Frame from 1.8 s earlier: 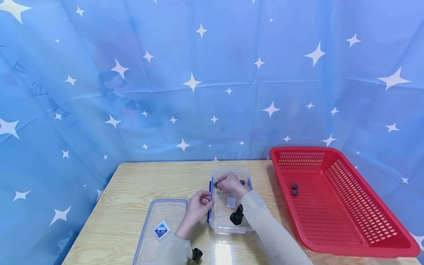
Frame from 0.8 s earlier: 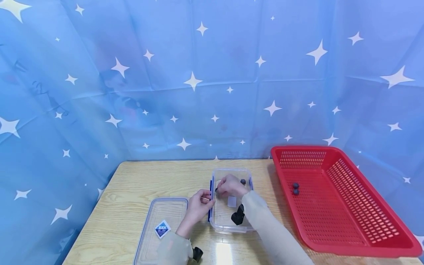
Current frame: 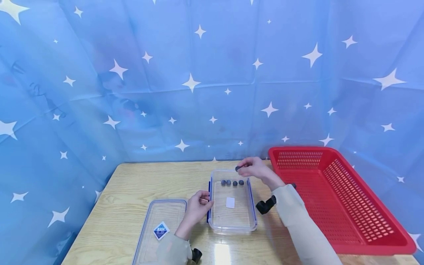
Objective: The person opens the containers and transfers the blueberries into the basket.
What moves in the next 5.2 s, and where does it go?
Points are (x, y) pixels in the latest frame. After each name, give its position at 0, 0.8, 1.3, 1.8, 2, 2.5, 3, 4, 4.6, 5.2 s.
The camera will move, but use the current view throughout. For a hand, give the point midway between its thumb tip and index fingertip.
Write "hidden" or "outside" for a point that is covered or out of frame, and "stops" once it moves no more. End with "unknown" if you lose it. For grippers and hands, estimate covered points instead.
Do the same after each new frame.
dark blueberry: (237, 169) (282, 165) (304, 167) (289, 173) (283, 175) stops
right hand: (244, 169) (288, 166) (312, 168) (317, 171) (309, 169) (280, 163) (254, 162) (230, 178) (225, 181) (221, 187)

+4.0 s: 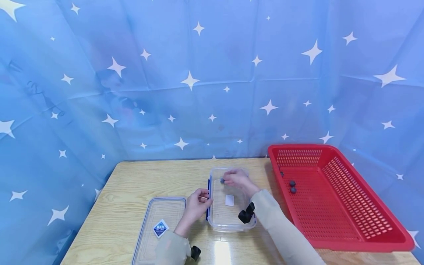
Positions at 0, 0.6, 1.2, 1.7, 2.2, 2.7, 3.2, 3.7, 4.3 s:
dark blueberry: (223, 181) (218, 180) (215, 183) (215, 184) (224, 172) (244, 165) (279, 163) (302, 171) hidden
right hand: (230, 176) (224, 179) (220, 185) (221, 186) (229, 173) (249, 165) (284, 164) (307, 172) (312, 173)

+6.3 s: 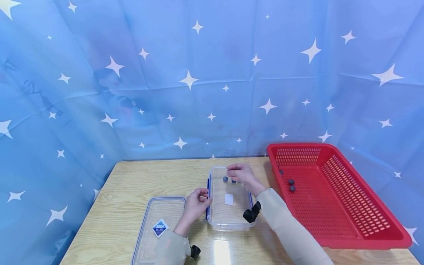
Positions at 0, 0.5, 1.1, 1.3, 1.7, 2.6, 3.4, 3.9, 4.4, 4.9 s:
dark blueberry: (225, 179) (225, 179) (223, 182) (221, 185) (216, 185) (220, 173) (255, 156) (287, 161) (296, 168) (288, 188)
right hand: (233, 171) (231, 174) (229, 181) (228, 183) (222, 186) (225, 174) (261, 157) (293, 162) (302, 169) (293, 165)

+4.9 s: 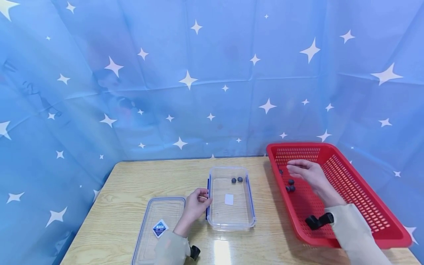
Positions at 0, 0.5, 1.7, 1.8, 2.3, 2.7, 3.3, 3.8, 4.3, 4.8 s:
dark blueberry: (234, 180) (234, 180) (234, 180) (234, 180) (234, 180) (231, 183) (230, 184) (230, 187) (228, 186) (230, 172)
right hand: (293, 165) (266, 160) (236, 171) (236, 171) (236, 175) (235, 177) (234, 178) (234, 184) (231, 183) (234, 169)

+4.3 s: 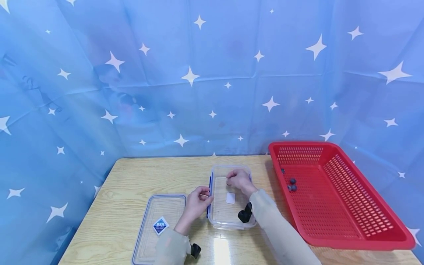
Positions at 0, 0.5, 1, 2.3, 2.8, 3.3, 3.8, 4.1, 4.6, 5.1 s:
dark blueberry: (229, 185) (231, 170) (248, 161) (300, 170) (338, 196) stops
right hand: (233, 182) (236, 168) (254, 158) (305, 167) (300, 166) (270, 164) (252, 168) (245, 172) (242, 176) (243, 176)

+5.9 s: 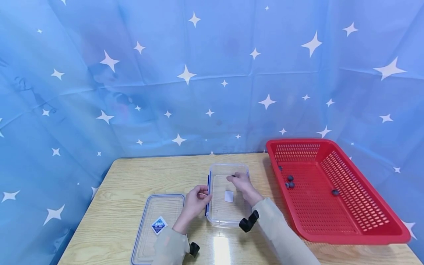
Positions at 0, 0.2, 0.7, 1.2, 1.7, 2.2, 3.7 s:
dark blueberry: (234, 176) (230, 179) (227, 178) (227, 178) (227, 178) (223, 181) (255, 160)
right hand: (238, 176) (238, 176) (239, 172) (236, 175) (231, 179) (228, 181) (259, 160)

